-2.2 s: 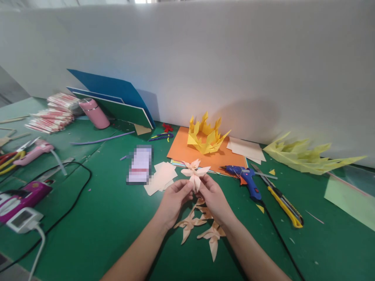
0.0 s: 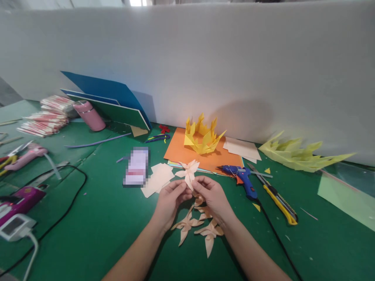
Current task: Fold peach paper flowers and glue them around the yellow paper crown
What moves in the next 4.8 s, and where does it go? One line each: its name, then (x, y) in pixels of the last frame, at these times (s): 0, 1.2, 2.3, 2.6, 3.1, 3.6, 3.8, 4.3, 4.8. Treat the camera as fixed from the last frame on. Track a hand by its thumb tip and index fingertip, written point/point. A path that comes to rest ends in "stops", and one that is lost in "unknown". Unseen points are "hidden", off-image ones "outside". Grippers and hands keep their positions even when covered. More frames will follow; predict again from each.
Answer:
peach paper flower: (188, 173) (183, 175) (189, 170) (189, 165) stops
peach paper flower: (198, 201) (198, 201) (198, 201) (198, 201) (198, 201) (200, 196) (199, 195) (198, 195) (191, 193)
left hand: (190, 184)/(188, 184) (189, 186)/(188, 188) (180, 166)/(183, 171) (183, 154)/(187, 159) (182, 172)/(185, 176) (191, 191)/(191, 198) (190, 190)/(192, 194) (197, 197)/(195, 195) (192, 196)/(192, 190)
right hand: (191, 182)/(193, 184) (190, 186)/(191, 187) (219, 191)/(218, 190) (222, 192)/(220, 192) (238, 185)/(236, 183) (208, 195)/(206, 199) (208, 194)/(205, 183) (201, 191)/(200, 195) (197, 191)/(190, 190)

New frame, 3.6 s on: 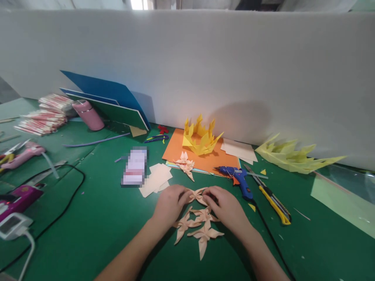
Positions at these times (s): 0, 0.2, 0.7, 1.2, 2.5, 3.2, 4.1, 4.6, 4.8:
peach paper flower: (196, 196) (195, 195) (195, 195) (188, 193) (184, 192) (182, 194) (184, 189) (181, 186) (181, 185)
left hand: (189, 191)/(189, 198) (188, 190)/(190, 195) (194, 197)/(192, 196) (190, 196)/(190, 190) (185, 195)/(188, 194) (185, 199)/(187, 196) (190, 191)/(184, 189) (188, 189)/(181, 185) (186, 187)/(180, 185)
right hand: (205, 195)/(203, 200) (205, 194)/(202, 184) (199, 192)/(198, 195) (194, 191)/(187, 190) (191, 190)/(189, 192) (191, 192)/(189, 195) (218, 180)/(216, 172) (235, 186)/(239, 183) (238, 186)/(240, 183)

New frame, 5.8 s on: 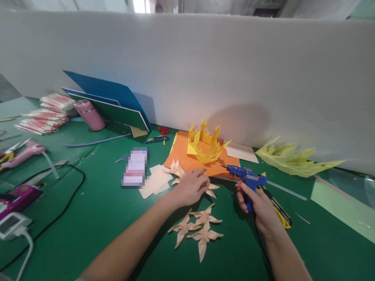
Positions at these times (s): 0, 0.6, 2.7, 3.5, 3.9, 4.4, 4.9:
peach paper flower: (208, 188) (213, 179) (186, 184) (185, 183) (183, 182) (185, 184) (186, 186)
blue hot glue gun: (248, 178) (278, 178) (219, 204) (235, 191) (243, 185) (239, 188) (239, 191)
left hand: (205, 186)/(207, 190) (209, 179)/(213, 182) (186, 190)/(183, 189) (185, 189)/(182, 189) (184, 187)/(179, 187) (186, 189)/(181, 188) (189, 192)/(184, 189)
right hand: (240, 183)/(237, 187) (268, 180)/(262, 184) (211, 209)/(215, 208) unknown

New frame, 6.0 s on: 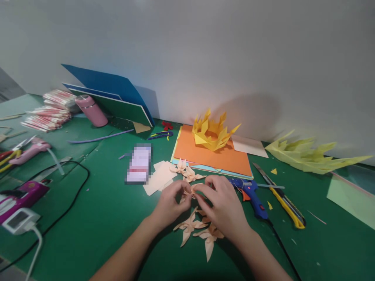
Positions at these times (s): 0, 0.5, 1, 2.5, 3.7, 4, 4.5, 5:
peach paper flower: (191, 190) (192, 193) (191, 191) (190, 186) (193, 175) (191, 172) stops
peach paper flower: (206, 218) (206, 218) (206, 218) (206, 218) (206, 218) (206, 218) (220, 223) (225, 221)
left hand: (189, 196)/(189, 195) (190, 199)/(191, 199) (192, 199)/(191, 196) (195, 199)/(189, 182) (176, 176)/(172, 175) (191, 196)/(191, 190) (191, 206)/(200, 196) (193, 204)/(196, 193)
right hand: (198, 192)/(195, 192) (199, 194)/(197, 196) (199, 193)/(197, 196) (197, 193)/(197, 198) (198, 163)/(199, 169) (199, 152)/(193, 155) (212, 199)/(202, 199) (196, 160)/(195, 162)

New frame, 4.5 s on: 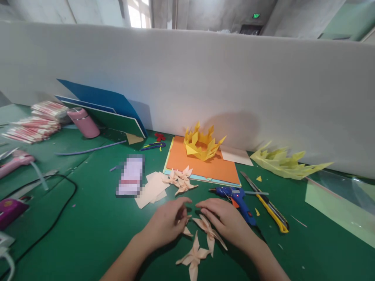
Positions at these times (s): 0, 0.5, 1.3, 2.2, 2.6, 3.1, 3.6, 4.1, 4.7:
peach paper flower: (184, 182) (184, 182) (178, 185) (182, 187) (182, 188) (184, 189) (185, 190) (185, 189) (187, 177)
left hand: (184, 218)/(193, 207) (187, 215)/(189, 204) (167, 187)/(170, 190) (179, 198)/(176, 198) (179, 199)/(175, 199) (179, 196)/(174, 200) (180, 197)/(175, 199) (180, 197)/(175, 198) (170, 188)/(166, 189)
right hand: (204, 209)/(195, 210) (189, 171)/(188, 173) (183, 182)/(182, 187) (179, 193)/(180, 197) (179, 193)/(180, 197) (178, 194)/(180, 198) (179, 194)/(179, 197) (180, 193)/(179, 195) (193, 172)/(190, 177)

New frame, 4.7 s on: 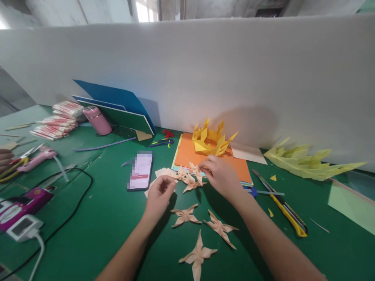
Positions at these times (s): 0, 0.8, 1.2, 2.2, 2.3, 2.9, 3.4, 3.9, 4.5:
peach paper flower: (186, 215) (187, 203) (193, 205) (193, 201) (193, 202) (193, 206) (189, 198) (192, 198) (195, 199)
blue hot glue gun: (251, 192) (251, 192) (251, 192) (251, 192) (251, 192) (251, 192) (249, 197) (243, 197) (232, 206)
left hand: (178, 183)/(174, 184) (188, 210)/(188, 196) (190, 202)/(189, 196) (191, 202)/(186, 191) (194, 204)/(189, 195) (196, 203)/(193, 198) (195, 198)/(188, 190) (197, 201)/(191, 191) (198, 205)/(195, 194)
right hand: (201, 168)/(198, 173) (222, 198)/(219, 197) (198, 202)/(199, 190) (200, 199)/(197, 199) (199, 199)/(196, 198) (202, 207)/(198, 201) (249, 207)/(253, 202) (239, 209)/(244, 218) (226, 211)/(228, 223)

